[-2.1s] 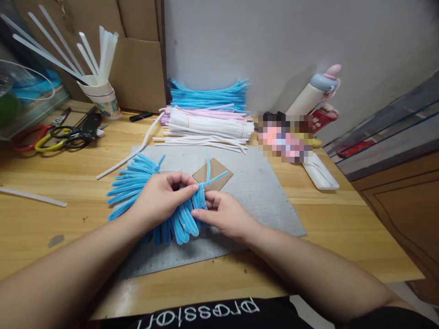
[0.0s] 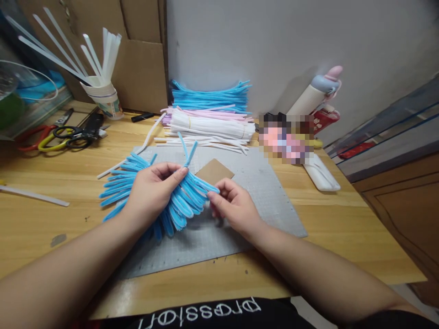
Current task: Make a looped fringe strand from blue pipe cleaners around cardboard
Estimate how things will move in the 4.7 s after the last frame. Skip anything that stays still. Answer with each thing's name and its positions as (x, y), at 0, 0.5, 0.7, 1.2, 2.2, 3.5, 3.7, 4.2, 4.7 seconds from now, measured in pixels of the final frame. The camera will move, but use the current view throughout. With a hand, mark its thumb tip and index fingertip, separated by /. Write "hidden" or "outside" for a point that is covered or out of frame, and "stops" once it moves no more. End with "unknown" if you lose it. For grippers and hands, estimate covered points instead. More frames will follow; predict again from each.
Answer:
blue looped pipe cleaner fringe strand: (151, 201) (151, 199) (151, 200) (150, 200) (151, 199) (152, 202) (157, 211) (158, 211) (146, 206)
brown cardboard square: (215, 175) (215, 175) (215, 175) (215, 175) (215, 175) (215, 175) (215, 175) (214, 173) (223, 181)
right hand: (208, 192)/(214, 196) (205, 199)/(204, 194) (203, 200)/(203, 196) (204, 199)/(208, 201) (206, 199)/(205, 203) (207, 198)/(210, 199) (213, 190)/(212, 183) (210, 193)/(207, 193) (204, 197)/(206, 208)

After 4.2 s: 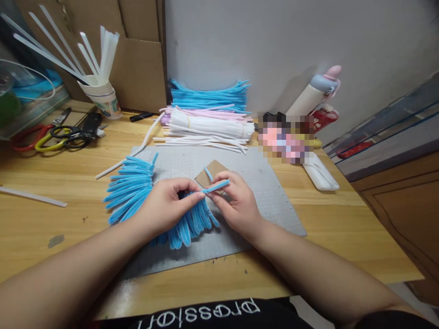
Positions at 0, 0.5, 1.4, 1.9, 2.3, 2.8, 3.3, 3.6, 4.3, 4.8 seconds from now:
blue looped pipe cleaner fringe strand: (156, 212) (145, 206) (147, 206) (147, 206) (152, 209) (155, 212) (156, 219) (156, 220) (154, 221) (155, 215)
brown cardboard square: (213, 173) (222, 181) stops
left hand: (206, 193)/(204, 198) (200, 195)/(203, 198) (201, 189)/(200, 192) (201, 193)/(200, 195) (205, 192)/(201, 197) (207, 195)/(204, 200) (206, 208)/(203, 214) (207, 226)/(205, 231) (204, 212)/(201, 219) (200, 188)/(197, 193)
right hand: (210, 193)/(206, 194) (203, 197)/(205, 208) (204, 201)/(200, 201) (207, 191)/(209, 198) (205, 192)/(210, 197) (204, 195)/(208, 194) (214, 209)/(206, 218) (210, 212)/(216, 225) (210, 212)/(213, 216) (205, 204)/(197, 202)

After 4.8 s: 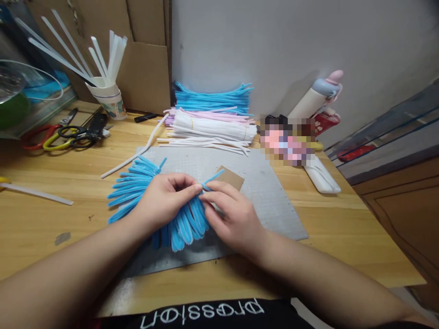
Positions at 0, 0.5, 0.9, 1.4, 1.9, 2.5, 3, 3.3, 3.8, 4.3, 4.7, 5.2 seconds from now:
blue looped pipe cleaner fringe strand: (159, 214) (160, 213) (164, 217) (161, 213) (181, 215) (187, 216) (189, 218) stops
blue pipe cleaner: hidden hidden hidden hidden hidden hidden hidden hidden hidden (214, 77) outside (209, 156)
blue pipe cleaner: hidden hidden hidden hidden hidden hidden hidden hidden hidden (214, 80) outside (206, 162)
left hand: (204, 188)/(200, 193) (207, 194)/(205, 201) (210, 196)/(207, 200) (204, 186)/(199, 191) (180, 181)/(179, 162) (155, 242)/(153, 210) (156, 218)/(160, 210) (123, 174)/(124, 171) (130, 179)/(132, 178) (134, 180)/(136, 178) (132, 180)/(135, 178) (153, 195)/(158, 183)
right hand: (209, 204)/(201, 202) (207, 195)/(208, 194) (207, 197)/(209, 196) (226, 177)/(228, 186) (220, 204)/(216, 208) (241, 202)/(226, 211) (248, 161)/(239, 151) (221, 100)/(213, 98) (201, 110)/(198, 108) (203, 77)/(201, 79) outside (203, 153)/(197, 155)

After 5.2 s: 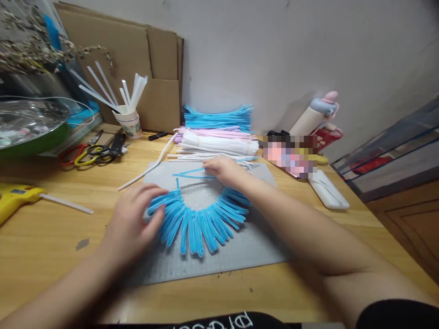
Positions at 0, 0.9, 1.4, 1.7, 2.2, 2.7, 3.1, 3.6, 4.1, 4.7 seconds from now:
blue looped pipe cleaner fringe strand: (197, 228) (187, 217) (173, 207) (172, 208) stops
blue pipe cleaner: (214, 171) (255, 165) (288, 197) (272, 205) (271, 206) (270, 204) (267, 202) (267, 204) (269, 202) (274, 210)
blue pipe cleaner: (211, 176) (216, 168) stops
left hand: (164, 206)/(168, 196) (187, 240)/(219, 217) (236, 226)/(239, 202) (221, 223)/(236, 213) (217, 225)/(230, 223) (218, 224)/(236, 221) (218, 224)/(238, 216) (218, 225)/(225, 225) (218, 223)/(227, 221) (222, 221)/(226, 220)
right hand: (208, 168)/(203, 170) (237, 167)/(236, 168) (260, 193)/(247, 185) (257, 209)/(243, 204) (250, 212)/(240, 213) (250, 210)/(240, 213) (247, 211)/(237, 215) (240, 218)/(235, 220) (241, 214)/(233, 214) (238, 214)/(231, 214)

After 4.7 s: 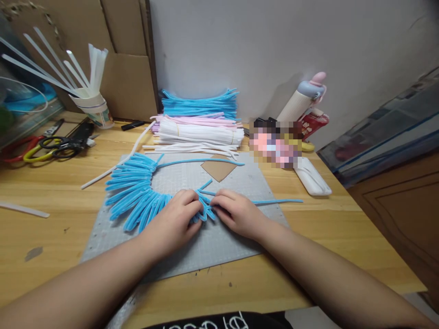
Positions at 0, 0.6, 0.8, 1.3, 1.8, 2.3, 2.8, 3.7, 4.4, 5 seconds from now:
blue pipe cleaner: (254, 203) (251, 202) (251, 201) (249, 203) (252, 207) (254, 210) (254, 215) (255, 214) (241, 199) (240, 199)
right hand: (216, 209)/(209, 209) (209, 228)/(210, 217) (211, 219)/(211, 216) (213, 219)/(206, 220) (220, 212)/(216, 214) (221, 212)/(218, 216) (213, 223)/(204, 217) (209, 221)/(206, 218) (207, 222)/(202, 218) (207, 217)/(204, 215)

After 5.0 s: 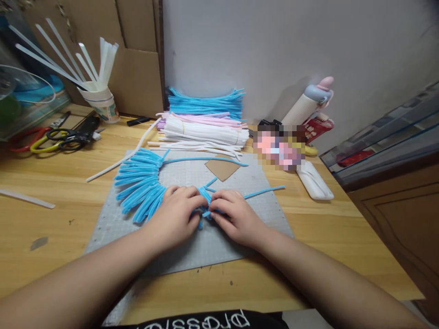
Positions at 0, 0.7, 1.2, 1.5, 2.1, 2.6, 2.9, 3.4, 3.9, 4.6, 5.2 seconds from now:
blue pipe cleaner: (244, 198) (243, 198) (244, 202) (244, 197) (239, 194) (239, 194) (239, 194) (239, 194) (237, 196) (227, 202) (216, 209)
left hand: (196, 211)/(208, 210) (196, 217)/(208, 207) (201, 216)/(209, 200) (202, 212)/(206, 207) (190, 213)/(198, 215) (192, 213)/(202, 219) (192, 215)/(198, 221) (199, 217)/(199, 221) (202, 213)/(201, 215) (201, 215)/(199, 217) (195, 214)/(202, 211)
right hand: (211, 214)/(208, 213) (210, 215)/(207, 214) (208, 222)/(202, 214) (209, 216)/(206, 215) (210, 215)/(208, 215) (211, 216)/(210, 216) (210, 216)/(210, 216) (211, 216)/(210, 216) (208, 217)/(206, 220) (198, 233)/(193, 239) (202, 241)/(198, 243)

